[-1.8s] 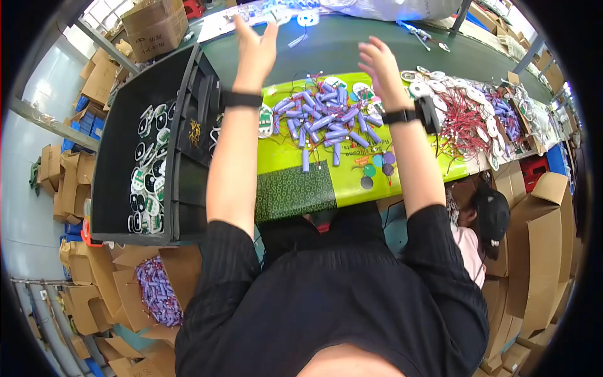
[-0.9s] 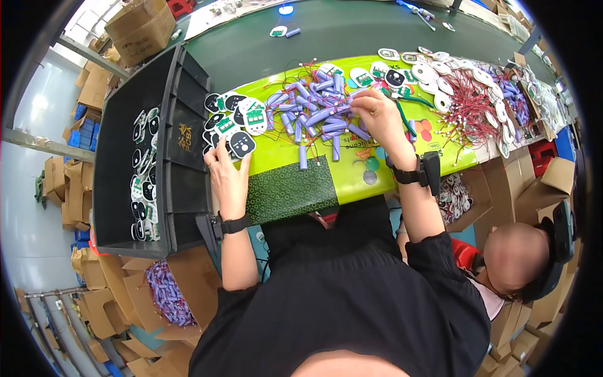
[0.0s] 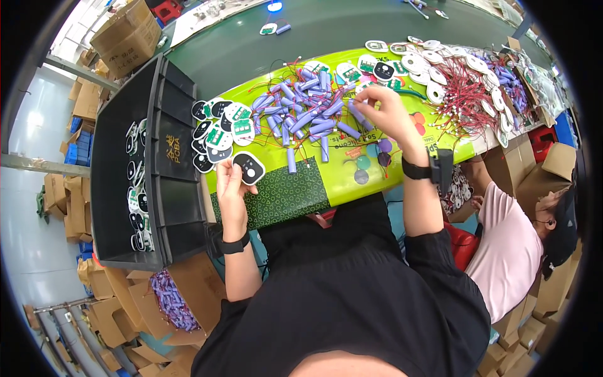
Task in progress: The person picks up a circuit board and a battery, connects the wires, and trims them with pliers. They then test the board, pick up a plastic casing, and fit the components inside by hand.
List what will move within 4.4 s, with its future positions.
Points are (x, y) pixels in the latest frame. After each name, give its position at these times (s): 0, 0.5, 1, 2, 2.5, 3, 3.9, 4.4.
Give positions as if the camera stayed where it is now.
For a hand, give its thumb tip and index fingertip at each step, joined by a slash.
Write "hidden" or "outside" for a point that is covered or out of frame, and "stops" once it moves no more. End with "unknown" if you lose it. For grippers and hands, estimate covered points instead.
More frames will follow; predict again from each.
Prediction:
white oval circuit board: (248, 168) (316, 160) (303, 151) (280, 167) (284, 180) (287, 176) (283, 160) (283, 163)
purple battery with wires: (357, 112) (365, 130) (374, 152) hidden hidden hidden hidden hidden
left hand: (235, 165)/(238, 161) (306, 145)/(314, 145) (300, 150)/(296, 132) (267, 162)/(276, 145) (289, 171)/(291, 173) (282, 174)/(286, 163) (285, 173)/(272, 148) (286, 170)/(274, 148)
right hand: (359, 102)/(359, 99) (361, 135)/(368, 128) (358, 120)/(354, 119) (303, 166)/(303, 161) (299, 171)/(298, 167) (296, 172)/(297, 170) stops

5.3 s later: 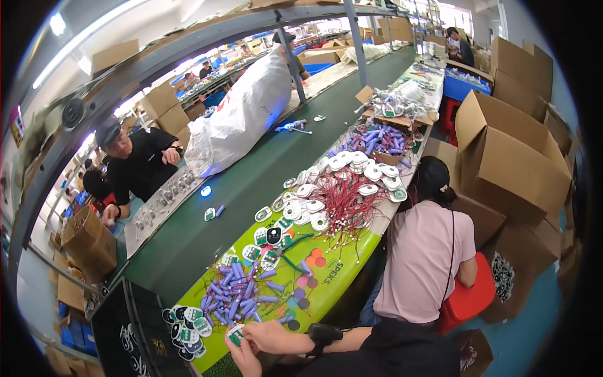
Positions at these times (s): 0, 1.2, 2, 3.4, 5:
white oval circuit board: (237, 335) (237, 328) (223, 331) (219, 350) (243, 331)
purple battery with wires: hidden hidden (242, 347) (237, 366) (254, 343)
white LED casing with red wires: hidden hidden hidden (328, 212) (261, 219)
left hand: (243, 339)/(235, 331) (240, 332)/(237, 326) (222, 339)/(223, 333) (214, 356)/(217, 352) (237, 335)/(233, 323)
right hand: (249, 340)/(250, 335) (246, 333)/(249, 329) (245, 337)/(244, 331) (322, 217)/(323, 209) (275, 200)/(269, 203)

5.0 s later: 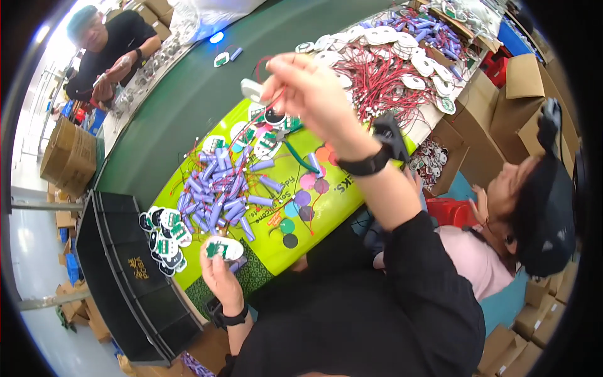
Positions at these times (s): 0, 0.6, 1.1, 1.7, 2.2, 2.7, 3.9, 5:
white oval circuit board: (224, 249) (231, 249) (236, 252) (204, 256) (204, 263) (206, 272) (204, 278) (209, 267)
purple battery with wires: (237, 265) (241, 274) (239, 267) (237, 260) hidden hidden (224, 286) (236, 292)
white LED casing with red wires: (253, 91) (251, 194) (249, 189) (251, 196) (251, 196) (251, 196) (251, 196) (278, 166)
left hand: (217, 256)/(212, 238) (229, 257)/(228, 247) (236, 260)/(232, 252) (196, 265)/(190, 251) (203, 273)/(198, 259) (210, 276)/(203, 263) (207, 276)/(212, 270) (201, 272)/(213, 262)
right hand: (277, 63)/(266, 68) (238, 207)/(240, 204) (216, 242)/(211, 239) (217, 253)/(208, 247) (220, 265)/(217, 261) (218, 269)/(215, 267) (215, 270)/(213, 272) (263, 164)/(258, 158)

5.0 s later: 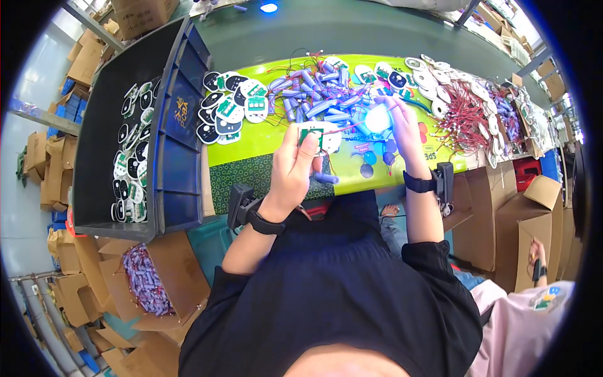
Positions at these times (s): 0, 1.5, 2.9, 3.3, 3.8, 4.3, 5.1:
white LED casing with red wires: (378, 118) (365, 8) stops
white oval circuit board: hidden hidden (258, 149) (259, 153) (277, 150) (289, 150) (281, 149)
purple battery with wires: hidden hidden (424, 62) (384, 93) (384, 93) (384, 93) hidden
left hand: (311, 135)/(322, 137) (248, 139)/(239, 116) (261, 152)/(250, 135) (262, 157)/(250, 138) (282, 154)/(265, 131) (293, 160)/(276, 134) (285, 157)/(269, 135)
right hand: (385, 105)/(378, 100) (341, 138)/(346, 132) (436, 58)/(421, 53) (407, 83)/(401, 67) (400, 158)/(397, 149) (377, 157)/(383, 154) (375, 99)/(366, 102)

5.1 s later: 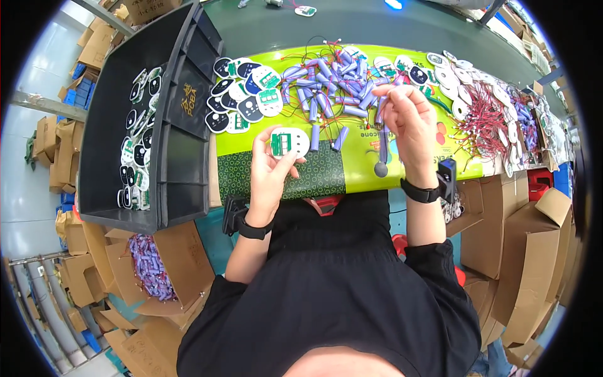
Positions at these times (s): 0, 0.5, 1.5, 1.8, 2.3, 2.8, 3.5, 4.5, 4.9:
white oval circuit board: (289, 143) (276, 144) (277, 150) (278, 150) (282, 144) (284, 132) (290, 139) stops
purple battery with wires: (381, 110) (313, 173) stops
left hand: (293, 152)/(277, 128) (278, 148)/(269, 129) (280, 154)/(269, 135) (279, 153)/(269, 136) (283, 149)/(275, 131) (280, 144)/(274, 124) (283, 149)/(282, 131) (287, 146)/(290, 130) (297, 150)/(284, 123)
right hand: (392, 96)/(383, 99) (297, 151)/(299, 148) (297, 154)/(299, 152) (300, 152)/(302, 148) (306, 148)/(308, 146) (310, 146)/(309, 142) (304, 154)/(307, 151) (308, 150)/(309, 145) (307, 149)/(310, 149)

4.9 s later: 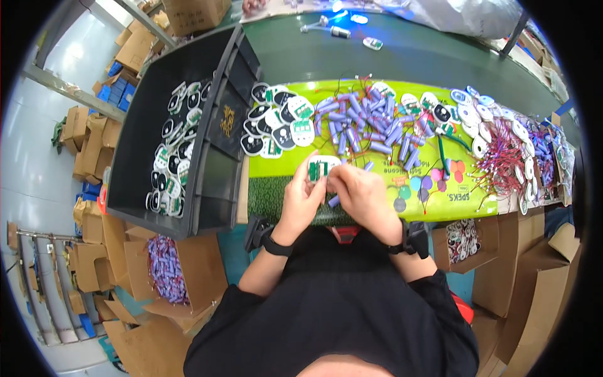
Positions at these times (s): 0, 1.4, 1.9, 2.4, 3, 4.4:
white oval circuit board: (323, 169) (324, 168) (320, 167) (321, 168) (286, 161) (298, 161)
purple battery with wires: (334, 201) (333, 204) (333, 202) (331, 205) (321, 198) (323, 198)
left hand: (325, 179)/(316, 153) (323, 179)/(323, 165) (316, 174)/(318, 167) (315, 177)/(319, 170) (280, 166)/(285, 159) (291, 168)/(291, 155)
right hand: (335, 179)/(338, 180) (333, 177)/(334, 176) (338, 189)/(342, 181) (338, 192)/(342, 183) (451, 150)/(453, 147) (521, 95)/(517, 87)

